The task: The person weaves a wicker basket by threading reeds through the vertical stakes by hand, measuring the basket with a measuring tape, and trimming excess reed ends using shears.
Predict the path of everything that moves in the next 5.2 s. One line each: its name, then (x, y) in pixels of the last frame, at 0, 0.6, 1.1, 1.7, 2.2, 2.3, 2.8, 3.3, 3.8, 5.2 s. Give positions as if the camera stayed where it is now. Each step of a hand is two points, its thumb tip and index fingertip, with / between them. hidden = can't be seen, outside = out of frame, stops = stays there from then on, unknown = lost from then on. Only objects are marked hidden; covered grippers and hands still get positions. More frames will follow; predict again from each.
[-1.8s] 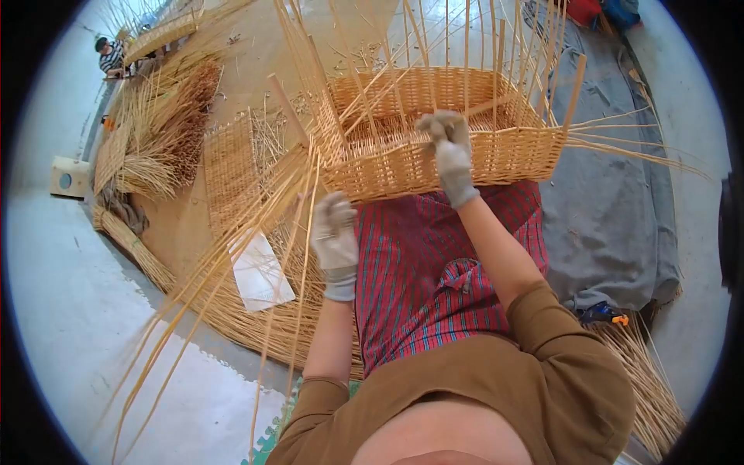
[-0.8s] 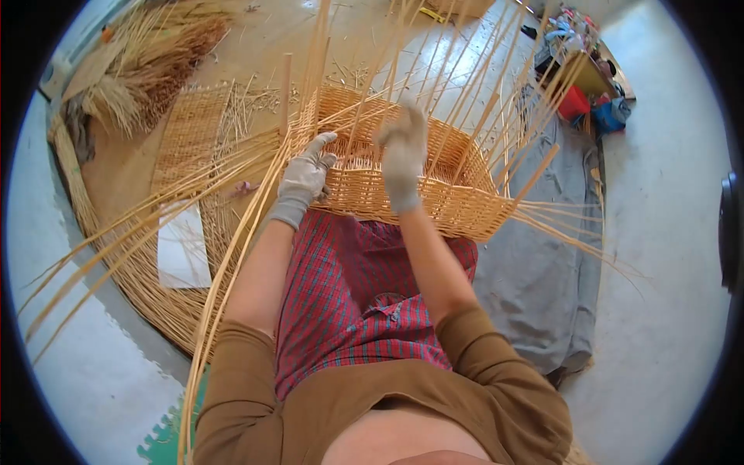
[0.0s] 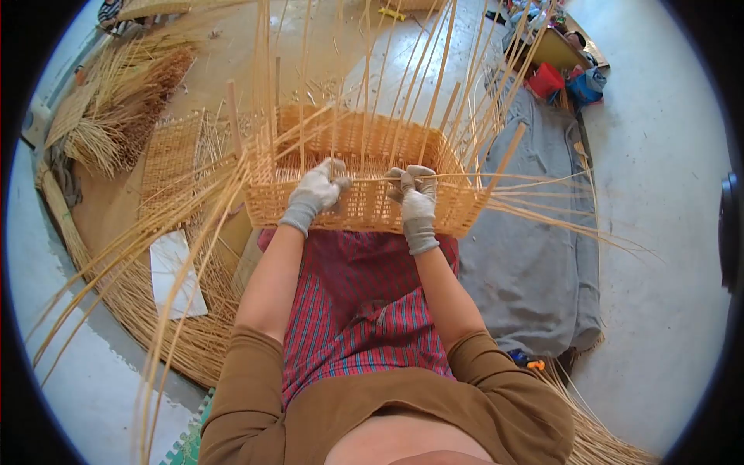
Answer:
rectangular wicker basket: (363, 172) (365, 175) (365, 174) (365, 174) (365, 174) (365, 174) (365, 174) (374, 181) (395, 185) (369, 177)
long weaving reed: (436, 176) (471, 182) (502, 199) (502, 199) (502, 199) (502, 199) (502, 199) (502, 199) (502, 199) (479, 134)
left hand: (336, 170)/(332, 166) (344, 179)/(345, 170) (335, 228)/(330, 214) (378, 299)/(381, 288) (390, 302)/(394, 292) (390, 301)/(395, 292) (252, 123)/(221, 103) (228, 97)/(227, 97) (329, 141)/(330, 125) (443, 177)/(439, 179)
right hand: (405, 165)/(408, 158) (367, 177)/(368, 171) (303, 295)/(285, 277) outside outside outside (518, 144)/(542, 141) (500, 124)/(500, 138) (472, 186)/(487, 168) (483, 129)/(494, 108)

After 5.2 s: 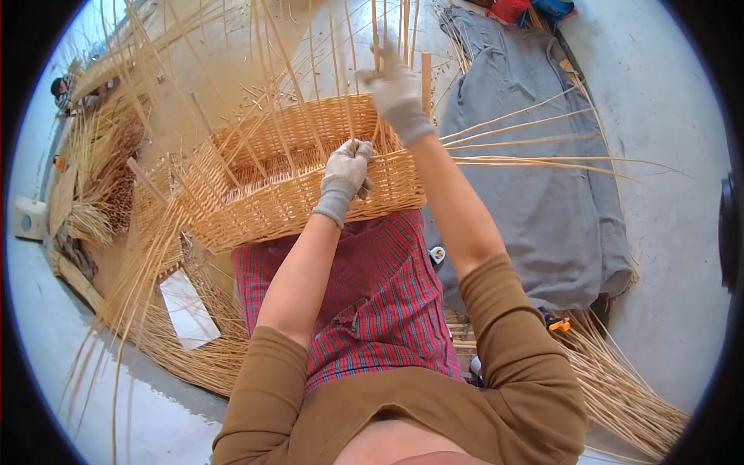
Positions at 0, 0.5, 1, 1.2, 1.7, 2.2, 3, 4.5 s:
tape measure: (436, 256) (436, 256) (436, 256) (436, 256) (429, 256) (450, 240) (431, 67) (442, 69)
long weaving reed: (381, 87) (397, 155) (446, 141) (446, 141) hidden hidden hidden hidden
left hand: (371, 149)/(370, 151) (372, 168)/(367, 160) (362, 184)/(369, 150) (360, 180)/(368, 153) (364, 259)/(369, 248) (410, 280)/(414, 268) (132, 164)/(138, 166) (147, 160)/(151, 147)
right hand: (387, 78)/(386, 50) (380, 152)/(381, 146) (388, 183)/(395, 144) (386, 180)/(391, 143) (433, 260)/(427, 253) (449, 229)/(442, 223) (433, 60)/(448, 61) (432, 76)/(445, 65)

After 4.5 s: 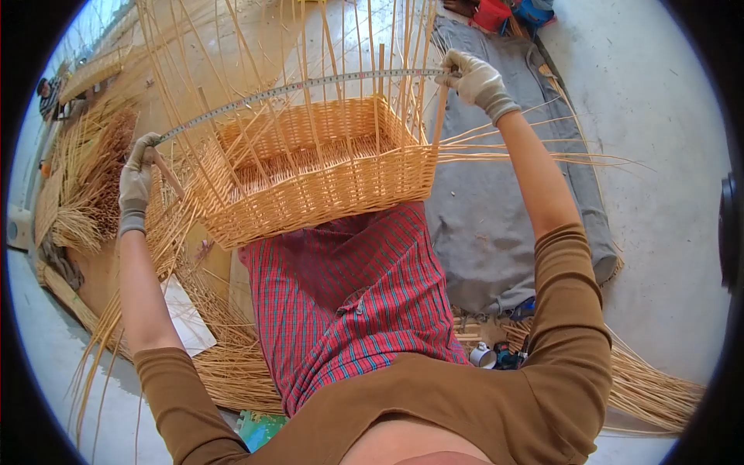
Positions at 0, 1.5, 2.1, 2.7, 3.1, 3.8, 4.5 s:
tape measure: (453, 72) (447, 227) hidden hidden hidden hidden hidden
long weaving reed: hidden hidden (200, 332) (315, 157) (307, 137) (288, 151) (265, 121)
left hand: (151, 150)/(157, 137) (256, 274)/(251, 268) (199, 278)/(192, 259) (182, 264)/(182, 251) (225, 210)/(222, 200) (226, 203)/(223, 201) (258, 179)/(262, 192)
right hand: (435, 80)/(447, 70) (445, 213)/(445, 203) (211, 361)/(196, 353) (300, 164)/(293, 169) (276, 156)/(276, 152) (279, 159)/(269, 160) (264, 128)/(256, 105)

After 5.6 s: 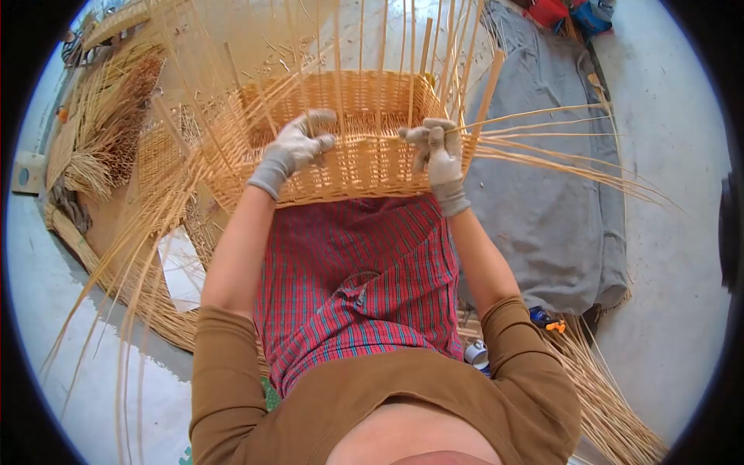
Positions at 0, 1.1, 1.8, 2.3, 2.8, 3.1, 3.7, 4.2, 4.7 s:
rectangular wicker basket: (339, 137) (352, 142) (351, 139) (364, 150) (364, 150) (360, 147) (331, 142) (343, 140) (345, 144)
long weaving reed: (453, 128) (499, 121) (464, 53) (546, 125) (532, 126) (532, 126) hidden hidden hidden
pair of thin reeds: hidden hidden hidden hidden hidden hidden hidden (270, 108) (175, 99)
left hand: (338, 132)/(333, 122) (399, 107)/(367, 83) (435, 117)/(424, 105) (460, 132)/(457, 85) (429, 126)/(423, 105) (467, 51)/(460, 44) (219, 183)/(213, 183) (232, 198)/(212, 178) (238, 201)/(223, 190)
right hand: (433, 122)/(423, 120) (468, 132)/(466, 123) (478, 32)/(480, 19) (549, 119)/(549, 111) (481, 112)/(474, 107) (446, 116)/(461, 117) (405, 137)/(411, 122) (224, 116)/(293, 106) (187, 101)/(198, 87)

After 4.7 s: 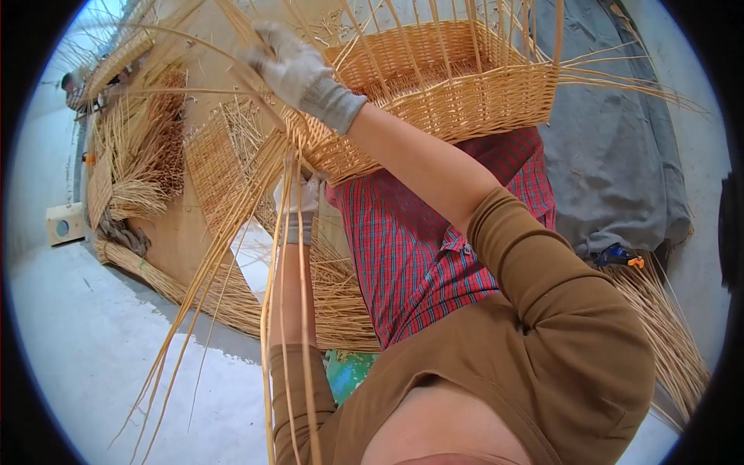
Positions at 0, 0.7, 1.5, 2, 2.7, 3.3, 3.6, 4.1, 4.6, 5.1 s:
rectangular wicker basket: (424, 95) (415, 90) (416, 95) (408, 93) stops
red-handled shears: hidden hidden hidden hidden hidden hidden hidden (453, 132) (387, 116) (412, 115)
pair of thin reeds: (238, 72) (440, 84) (461, 92) (496, 89) (527, 176) (523, 165) (533, 150) (496, 232) (473, 250) (489, 243)
left hand: (321, 173)/(302, 164) (330, 138)/(308, 124) (345, 125)/(331, 124) (440, 104)/(444, 89) (496, 164)/(500, 155) (505, 141)/(508, 100) (508, 141)/(514, 116) (482, 219)/(508, 193) (471, 241)/(491, 216) (478, 237)/(503, 206)
right hand: (254, 70)/(262, 55) (421, 87)/(410, 83) (453, 99)/(464, 68) (491, 83)/(478, 79) (550, 207)/(553, 207) (514, 250)/(527, 248) (524, 262)/(525, 255) (469, 148)/(469, 129) (404, 126)/(412, 110) (442, 105)/(423, 85)

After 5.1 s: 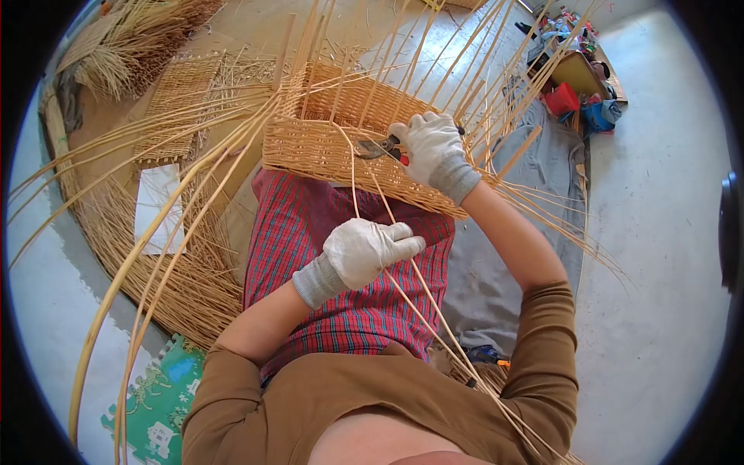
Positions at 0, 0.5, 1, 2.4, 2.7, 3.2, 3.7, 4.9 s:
long weaving reed: hidden hidden hidden (459, 119) (460, 95) (516, 139) hidden hidden
left hand: (389, 260)/(423, 241) (394, 259)/(431, 240) (186, 322)/(190, 327) (370, 122)/(359, 115) (396, 163)/(423, 137) (439, 171)/(458, 153) (303, 145)/(296, 136) (280, 124)/(268, 116)
right hand: (408, 153)/(403, 133) (410, 160)/(412, 148) (419, 292)/(421, 289) (436, 120)/(461, 108) (455, 109)/(467, 86) (510, 152)/(524, 135) (428, 180)/(440, 163) (379, 131)/(380, 126)

